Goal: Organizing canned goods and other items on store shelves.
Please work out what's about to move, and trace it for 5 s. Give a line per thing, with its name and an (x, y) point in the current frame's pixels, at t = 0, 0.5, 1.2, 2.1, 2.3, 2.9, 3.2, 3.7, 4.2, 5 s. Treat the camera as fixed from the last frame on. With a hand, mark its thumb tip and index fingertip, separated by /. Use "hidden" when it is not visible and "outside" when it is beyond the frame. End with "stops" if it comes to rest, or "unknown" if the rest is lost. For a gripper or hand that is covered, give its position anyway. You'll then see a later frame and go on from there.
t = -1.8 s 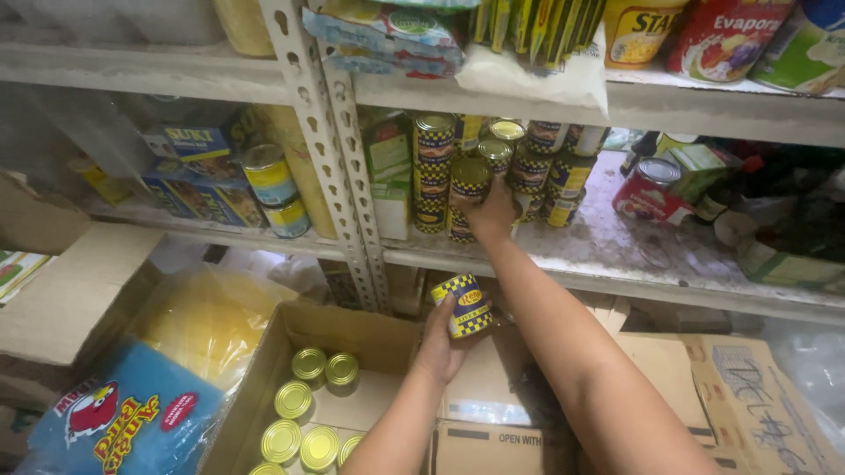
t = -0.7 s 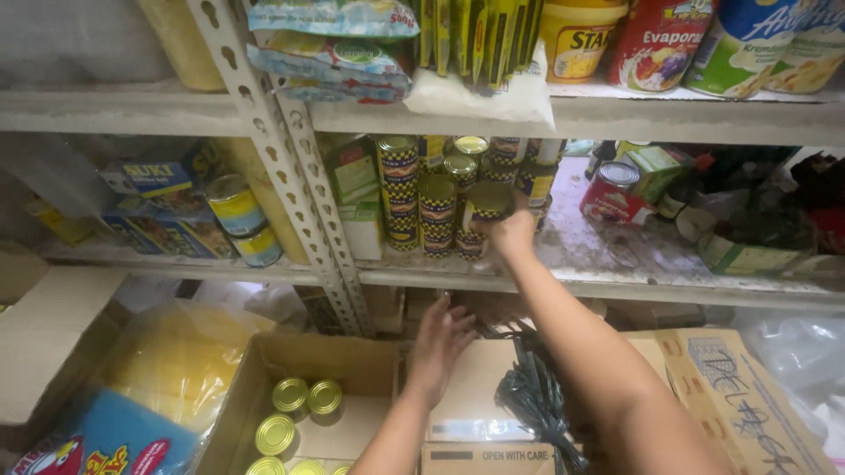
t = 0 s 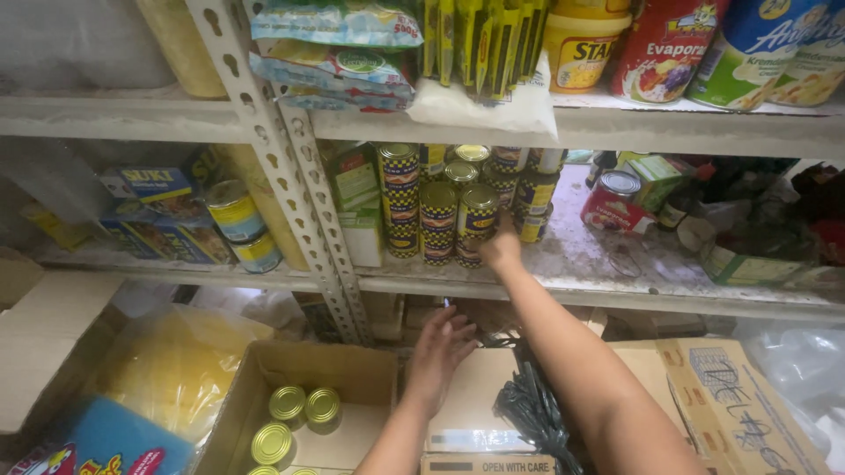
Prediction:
yellow and blue checkered can: (322, 409) (322, 409) (325, 407) (371, 380) (377, 367) (384, 361) (441, 301) (547, 239) (530, 244) (529, 236)
yellow and blue checkered can: outside outside outside outside outside (350, 454) (392, 372) (527, 320) (525, 319) (504, 245)
left hand: (445, 327)/(452, 310) (430, 321)/(444, 327) (325, 431)/(329, 406) (370, 376)/(355, 346) (363, 474)/(363, 458) outside/(347, 424) (394, 382)/(361, 313) (511, 295)/(498, 292) (502, 301)/(490, 292) (462, 310)/(461, 290)
right hand: (464, 243)/(495, 206) (424, 298)/(425, 287) (393, 390)/(391, 373) (374, 411)/(369, 346) (378, 395)/(385, 339) (380, 392)/(390, 332) (426, 317)/(441, 275) (522, 252)/(547, 229) (515, 255)/(537, 228) (476, 261)/(505, 214)

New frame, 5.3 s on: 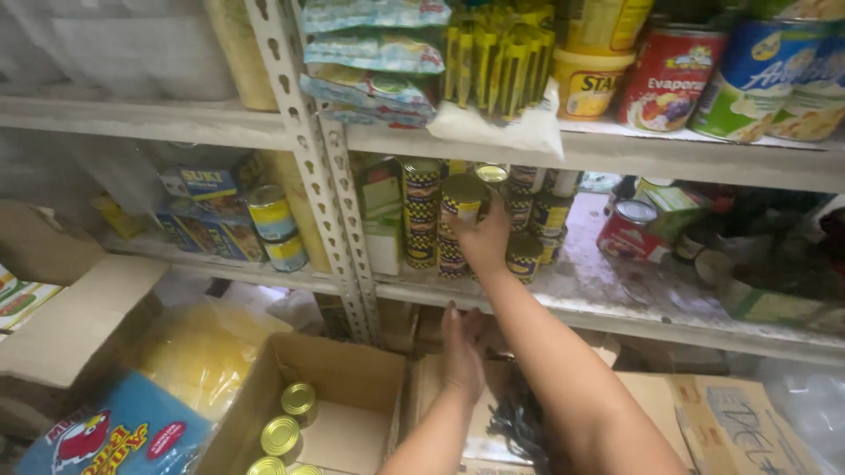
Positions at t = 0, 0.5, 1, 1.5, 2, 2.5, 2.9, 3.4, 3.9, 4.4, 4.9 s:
yellow and blue checkered can: (463, 202) (455, 190) stops
right hand: (444, 214)/(474, 187) (441, 200)/(472, 180) (449, 200)/(474, 176) (433, 222)/(482, 173) (435, 228)/(487, 170) (436, 223)/(482, 182) (439, 218)/(487, 176) (438, 221)/(480, 175) (442, 209)/(486, 175) (495, 238)/(510, 209) (488, 234)/(495, 218)

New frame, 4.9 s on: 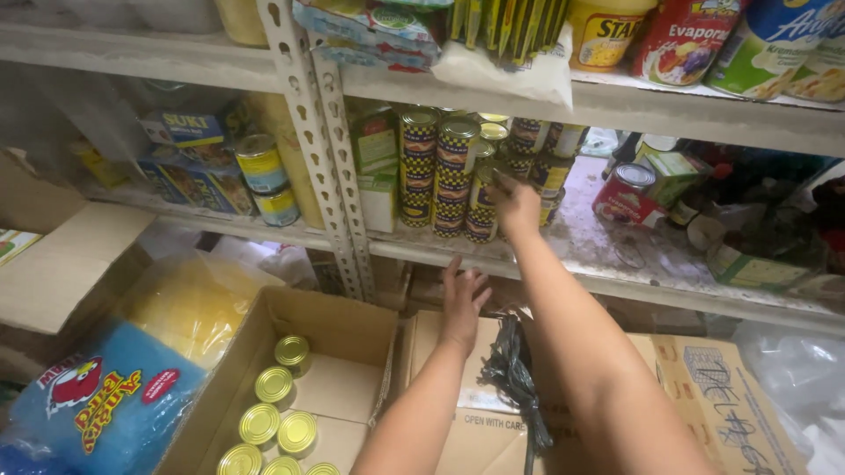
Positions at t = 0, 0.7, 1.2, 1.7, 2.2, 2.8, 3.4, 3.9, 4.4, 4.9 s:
yellow and blue checkered can: (322, 471) (322, 471) (322, 471) (322, 471) (322, 471) outside (344, 389) (358, 360) (358, 356) (436, 288)
yellow and blue checkered can: (297, 433) (297, 433) (297, 433) (297, 433) (297, 433) (297, 433) (297, 433) (304, 429) (311, 425) (358, 318)
left hand: (464, 272)/(458, 258) (465, 270)/(459, 257) (465, 270)/(459, 255) (440, 263)/(466, 249) (351, 301)/(348, 289) outside/(328, 454) (348, 389)/(333, 360) (310, 452)/(314, 419) (316, 439)/(321, 391) (358, 326)/(335, 268)
right hand: (489, 190)/(497, 173) (490, 186)/(497, 171) (489, 186)/(496, 170) (449, 257)/(451, 245) (397, 350)/(392, 337) (365, 429)/(363, 362) (356, 438)/(350, 348) (346, 394)/(375, 345) (345, 390)/(369, 342) (416, 309)/(427, 273)

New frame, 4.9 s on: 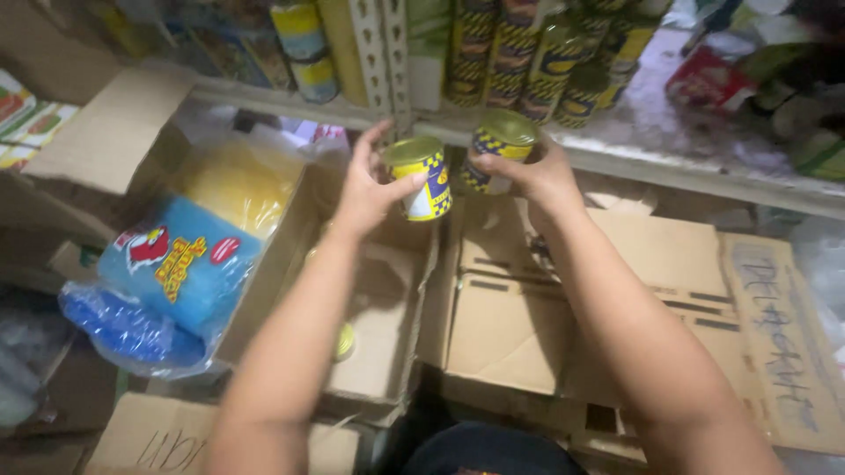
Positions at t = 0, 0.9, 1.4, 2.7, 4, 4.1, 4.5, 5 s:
yellow and blue checkered can: (500, 149) (625, 96) (605, 53) hidden hidden hidden (603, 78) (603, 78)
yellow and blue checkered can: (420, 178) (551, 162) (550, 165) (594, 77) (580, 0) outside stops
left hand: (423, 183)/(396, 128) (553, 145)/(554, 144) (549, 147)/(550, 145) (537, 151)/(535, 149) (542, 145)/(538, 143) (539, 144)/(539, 142) (476, 135)/(478, 123) (378, 334)/(389, 300)
right hand: (482, 165)/(492, 132) (616, 98)/(635, 80) (599, 65)/(624, 33) (598, 79)/(636, 30) (572, 13)/outside (583, 15)/outside (492, 133)/(500, 109) (414, 308)/(402, 279)

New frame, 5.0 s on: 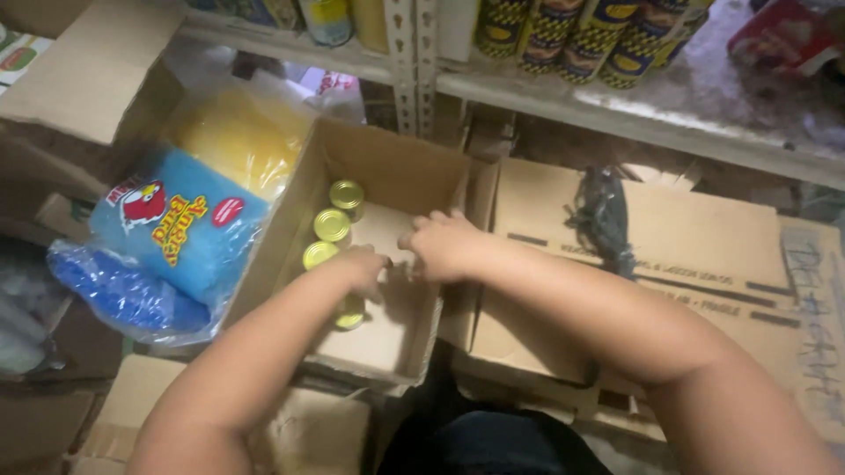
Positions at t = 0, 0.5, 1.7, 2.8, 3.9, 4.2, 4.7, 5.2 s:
yellow and blue checkered can: (349, 313) hidden (376, 264) (548, 135) outside outside outside outside
yellow and blue checkered can: (307, 279) (307, 279) hidden (391, 158) (608, 113) (614, 115) stops
left hand: (376, 303)/(389, 268) (343, 337)/(352, 310) (354, 300)/(351, 260) (359, 119)/(396, 126) (634, 92)/(580, 88) (642, 95)/(572, 87) (648, 96)/(578, 84) (649, 97)/(578, 87)
right hand: (416, 281)/(404, 249) (402, 306)/(391, 290) (367, 275)/(391, 228) (594, 109)/(541, 108) outside outside outside (669, 31)/(675, 19)

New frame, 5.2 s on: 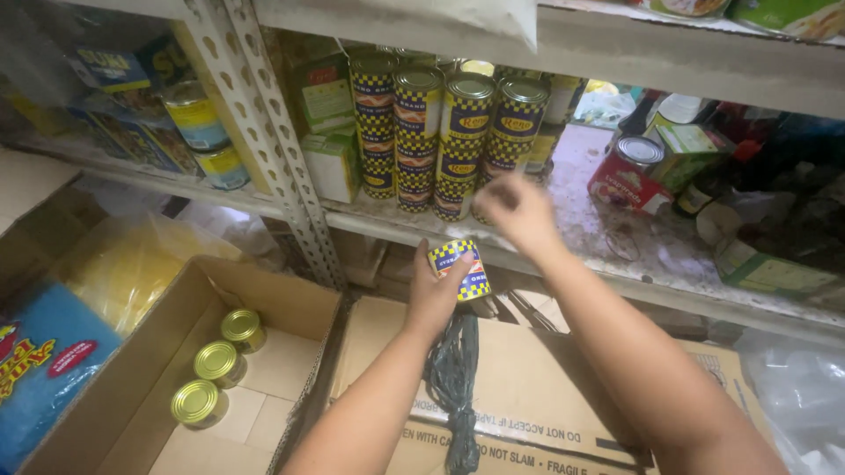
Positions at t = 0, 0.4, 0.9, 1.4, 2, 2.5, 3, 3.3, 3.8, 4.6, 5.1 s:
yellow and blue checkered can: (458, 269) (487, 250) (529, 203) (535, 213) (535, 213) (535, 213) (535, 213) (535, 213) (535, 213) (535, 213) hidden
yellow and blue checkered can: (242, 329) (242, 329) (242, 329) (242, 329) (242, 329) (242, 329) (242, 329) (230, 321) (190, 343) stops
yellow and blue checkered can: (218, 363) (218, 363) (218, 363) (218, 363) hidden hidden (227, 340) (251, 348) (290, 361) (301, 346) hidden
left hand: (469, 257)/(425, 241) (492, 284)/(436, 230) (489, 276)/(441, 232) (475, 257)/(462, 233) (229, 376)/(224, 339) (212, 397)/(222, 352) (223, 410)/(250, 342) (245, 354)/(251, 324) (271, 385)/(274, 336) (251, 423)/(283, 348) (290, 379)/(293, 351)
right hand: (480, 202)/(488, 192) (477, 273)/(484, 213) (511, 212)/(547, 170) (473, 253)/(488, 211) (226, 443)/(236, 384) outside/(225, 445) outside/(233, 458) outside/(223, 454) (215, 440)/(246, 385) (222, 431)/(247, 361) (220, 432)/(241, 353)

